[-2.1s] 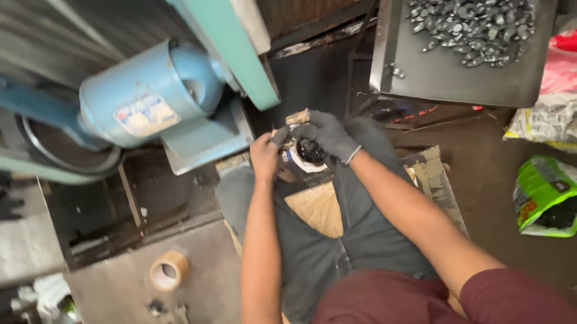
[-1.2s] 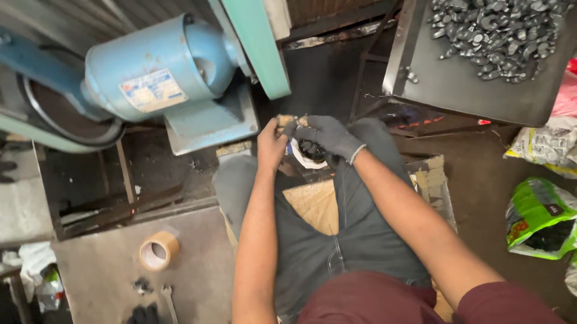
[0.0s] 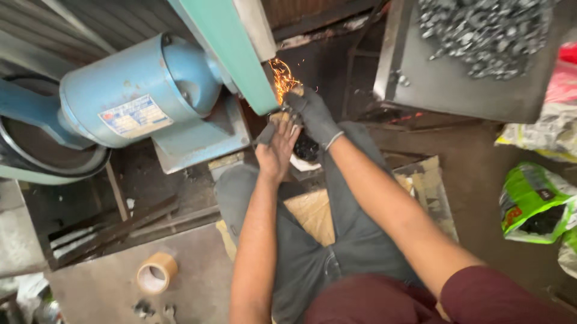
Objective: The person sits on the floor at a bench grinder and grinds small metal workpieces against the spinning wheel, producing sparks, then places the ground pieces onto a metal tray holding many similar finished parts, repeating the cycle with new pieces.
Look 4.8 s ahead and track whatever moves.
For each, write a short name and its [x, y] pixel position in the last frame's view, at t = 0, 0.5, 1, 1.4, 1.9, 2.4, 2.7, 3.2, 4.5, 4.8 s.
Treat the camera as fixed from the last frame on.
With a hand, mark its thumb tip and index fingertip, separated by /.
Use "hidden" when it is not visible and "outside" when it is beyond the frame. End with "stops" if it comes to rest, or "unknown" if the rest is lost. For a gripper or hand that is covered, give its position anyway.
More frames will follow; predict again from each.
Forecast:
small metal workpiece: [403, 80] [396, 78] [294, 147] [276, 132] [273, 122] [276, 120] [275, 118] [287, 131] [269, 122] [281, 119]
left hand: [261, 130]/[274, 119] [295, 150]/[292, 135] [280, 141]/[276, 132] [267, 149]/[255, 120] [267, 139]/[272, 130] [272, 135]/[277, 128] [274, 137]/[275, 126] [280, 134]/[278, 136] [267, 136]/[267, 133] [272, 134]/[271, 124]
right hand: [283, 91]/[282, 90] [391, 77]/[402, 72] [295, 156]/[295, 148] [285, 152]/[283, 146] [275, 128]/[281, 134] [280, 129]/[282, 131] [276, 127]/[275, 123] [294, 132]/[288, 124] [279, 122]/[283, 121] [285, 126]/[283, 113]

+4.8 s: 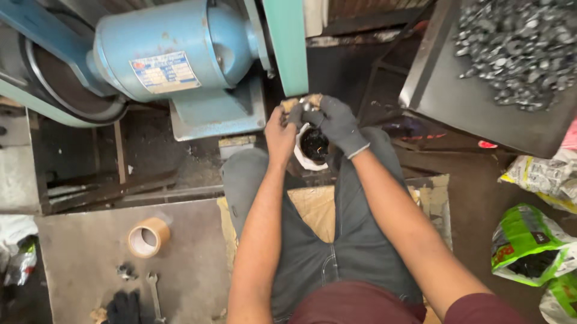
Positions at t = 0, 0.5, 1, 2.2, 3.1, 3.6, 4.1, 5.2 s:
small metal workpiece: hidden hidden hidden [310, 134] [313, 135] [298, 114] [306, 121] [306, 112]
left hand: [291, 121]/[292, 110] [286, 119]/[295, 105] [300, 136]/[297, 121] [310, 151]/[305, 120] [298, 148]/[297, 122] [291, 129]/[297, 122] [297, 127]/[305, 116] [294, 123]/[296, 116]
right hand: [307, 113]/[308, 100] [314, 89]/[312, 90] [379, 77]/[384, 68] [321, 143]/[316, 129] [315, 155]/[315, 152] [302, 127]/[305, 123] [305, 133]/[310, 130] [317, 113]/[311, 111]

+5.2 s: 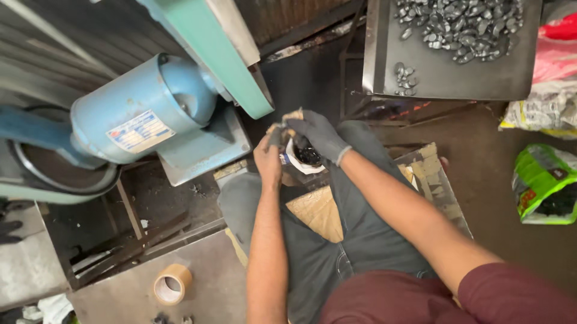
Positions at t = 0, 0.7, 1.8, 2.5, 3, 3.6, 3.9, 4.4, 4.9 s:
small metal workpiece: [283, 125] [289, 136] [288, 126] hidden hidden hidden hidden hidden hidden
small metal workpiece: hidden hidden hidden hidden [354, 80] [273, 130] [271, 125] [288, 132] [277, 117]
left hand: [275, 138]/[276, 131] [280, 139]/[275, 132] [277, 143]/[282, 132] [286, 146]/[283, 134] [305, 148]/[303, 134] [276, 140]/[265, 127] [258, 144]/[266, 133] [281, 142]/[282, 141] [267, 140]/[274, 127]
right hand: [292, 123]/[286, 123] [292, 146]/[294, 140] [290, 129]/[291, 118] [329, 91]/[332, 81] [353, 84]/[353, 70] [286, 151]/[285, 149] [271, 132]/[277, 136] [291, 143]/[285, 127] [284, 111]/[279, 110]

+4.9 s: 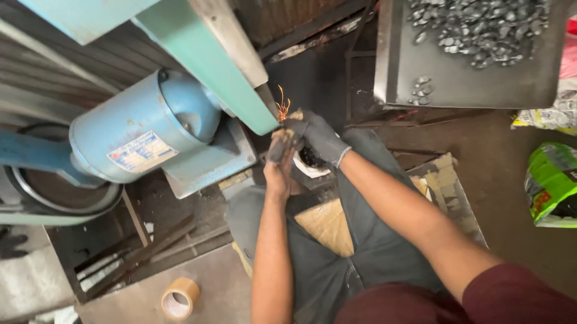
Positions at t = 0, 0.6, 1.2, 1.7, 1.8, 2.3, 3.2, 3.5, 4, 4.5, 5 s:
small metal workpiece: [283, 126] [293, 146] [278, 129] [290, 140] [291, 140] [287, 123] hidden hidden hidden hidden hidden
small metal workpiece: hidden hidden hidden hidden hidden hidden hidden [287, 139] [284, 128] [288, 140] [285, 122]
left hand: [274, 149]/[280, 135] [286, 150]/[281, 139] [274, 150]/[272, 144] [277, 149]/[280, 142] [280, 148]/[283, 143] [271, 149]/[282, 135] [310, 127]/[292, 105] [296, 137]/[275, 115] [276, 147]/[278, 133] [286, 149]/[282, 143] [270, 147]/[280, 130]
right hand: [291, 120]/[286, 119] [299, 163]/[302, 155] [286, 139]/[286, 140] [296, 149]/[299, 134] [296, 149]/[297, 134] [289, 111]/[286, 107] [320, 128]/[325, 118] [303, 148]/[306, 132] [287, 140]/[289, 138] [295, 150]/[294, 136] [291, 111]/[286, 111]

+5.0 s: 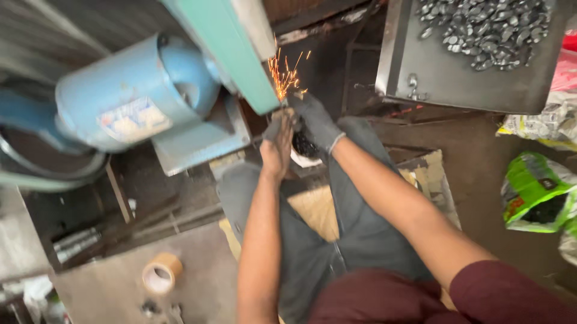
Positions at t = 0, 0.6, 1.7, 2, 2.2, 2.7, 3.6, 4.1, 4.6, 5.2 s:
small metal workpiece: [284, 106] [288, 128] [283, 107] [280, 108] hidden hidden hidden hidden hidden hidden
small metal workpiece: hidden hidden hidden hidden hidden [366, 77] [285, 114] [292, 128] [282, 106] [286, 128]
left hand: [267, 130]/[278, 114] [279, 135]/[276, 126] [269, 131]/[276, 116] [266, 130]/[277, 115] [284, 135]/[286, 126] [299, 148]/[302, 129] [268, 134]/[274, 121] [284, 132]/[285, 133] [267, 133]/[277, 117] [274, 139]/[273, 126]
right hand: [291, 96]/[286, 96] [292, 139]/[293, 140] [292, 104]/[290, 103] [292, 96]/[289, 93] [334, 93]/[337, 86] [365, 83]/[368, 73] [277, 118]/[280, 124] [295, 135]/[290, 121] [290, 96]/[286, 97] [290, 136]/[294, 135]

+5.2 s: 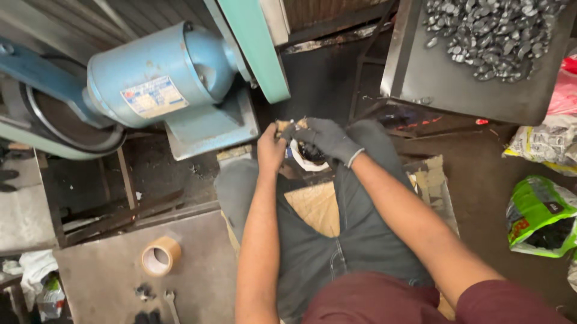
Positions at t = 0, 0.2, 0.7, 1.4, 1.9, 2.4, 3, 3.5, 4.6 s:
small metal workpiece: [294, 125] [286, 110] [293, 119] [291, 100] hidden hidden hidden hidden hidden
handful of small metal workpieces: hidden hidden hidden hidden [469, 44] [425, 83] hidden hidden [433, 94]
small metal workpiece: hidden hidden hidden hidden hidden hidden hidden [305, 136] [290, 110]
left hand: [282, 136]/[282, 123] [275, 134]/[273, 124] [281, 128]/[281, 117] [277, 128]/[286, 115] [304, 161]/[307, 145] [314, 164]/[318, 149] [338, 145]/[345, 133] [304, 123]/[289, 114] [283, 128]/[290, 118]
right hand: [297, 131]/[300, 132] [291, 121]/[292, 123] [295, 122]/[294, 112] [300, 98]/[296, 98] [449, 51]/[459, 43] [434, 78]/[444, 66] [392, 62]/[400, 45] [309, 138]/[315, 128] [288, 118]/[293, 121]

